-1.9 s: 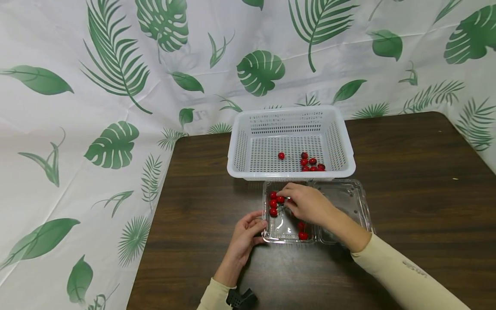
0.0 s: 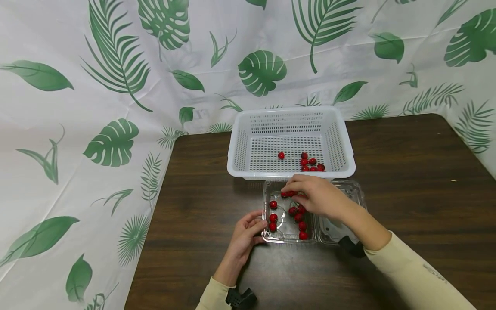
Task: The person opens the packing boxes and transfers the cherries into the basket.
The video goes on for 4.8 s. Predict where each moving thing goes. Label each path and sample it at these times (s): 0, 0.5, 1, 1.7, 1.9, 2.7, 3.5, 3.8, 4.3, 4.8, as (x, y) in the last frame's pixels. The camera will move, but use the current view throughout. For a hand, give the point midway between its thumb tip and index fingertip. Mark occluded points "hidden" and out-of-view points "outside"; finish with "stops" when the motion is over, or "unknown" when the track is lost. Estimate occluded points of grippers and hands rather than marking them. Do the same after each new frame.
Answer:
red cherry: (291, 194) (306, 172) (319, 161) hidden hidden hidden hidden hidden hidden hidden
red cherry: (273, 218) (273, 218) (273, 218) (273, 218) (273, 218) (273, 218) (278, 225) (277, 223) (285, 207) (299, 185)
right hand: (289, 197) (304, 175) (318, 161) (319, 161) (311, 166) (276, 223) (275, 223) (276, 220) (283, 204) (299, 185)

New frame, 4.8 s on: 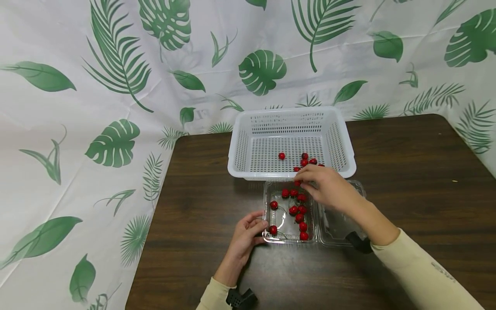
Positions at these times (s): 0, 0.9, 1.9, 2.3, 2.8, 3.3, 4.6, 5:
red cherry: (298, 182) (321, 168) hidden hidden hidden hidden hidden hidden
red cherry: (294, 210) (294, 210) (294, 210) (292, 212) (290, 214) (288, 216) (309, 172) (319, 168)
right hand: (299, 185) (314, 169) (290, 203) (291, 211) (291, 214) (285, 216) (305, 175) (313, 169)

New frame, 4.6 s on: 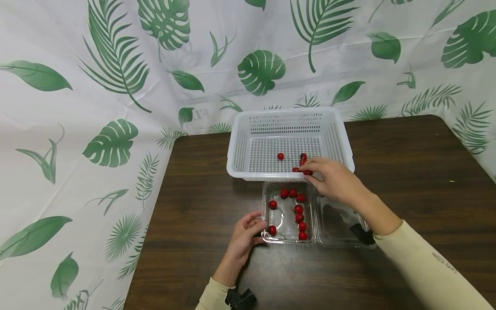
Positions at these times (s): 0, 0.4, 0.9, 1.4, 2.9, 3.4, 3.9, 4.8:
red cherry: (308, 172) (319, 168) (320, 168) hidden hidden hidden hidden hidden
red cherry: (272, 230) (272, 230) (272, 230) (272, 230) (273, 229) (275, 222) (286, 200) (313, 164)
right hand: (304, 175) (312, 169) (313, 168) (303, 180) (274, 231) (276, 223) (288, 202) (315, 166)

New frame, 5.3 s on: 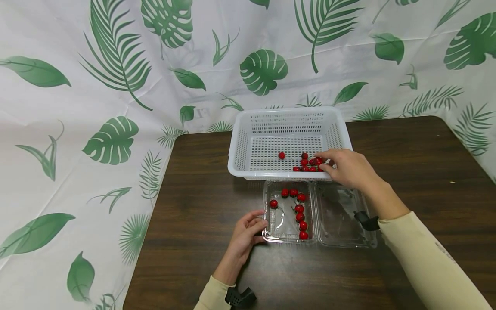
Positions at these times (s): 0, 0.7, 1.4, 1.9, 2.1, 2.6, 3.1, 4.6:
red cherry: (274, 203) (274, 203) (274, 203) (273, 205) (274, 207) (276, 212) (278, 217) (314, 168)
right hand: (320, 162) (319, 163) (281, 205) (277, 214) (277, 217) (280, 218) (281, 216) (315, 168)

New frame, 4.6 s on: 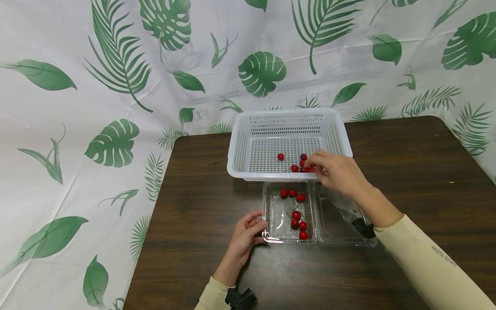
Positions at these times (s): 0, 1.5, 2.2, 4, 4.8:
red cherry: (295, 224) hidden hidden (307, 181) (317, 168)
right hand: (314, 168) (292, 225) (291, 226) (304, 186) (316, 170)

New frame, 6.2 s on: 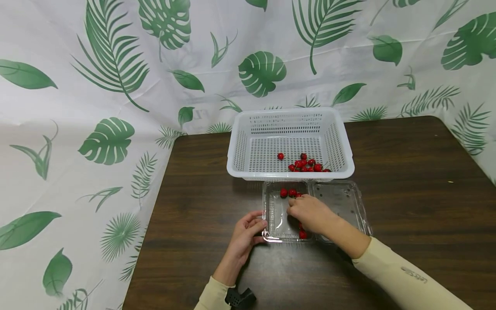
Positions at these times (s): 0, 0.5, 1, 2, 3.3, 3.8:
right hand: (301, 218) (299, 216) (293, 213) (302, 179) (303, 181) (298, 220)

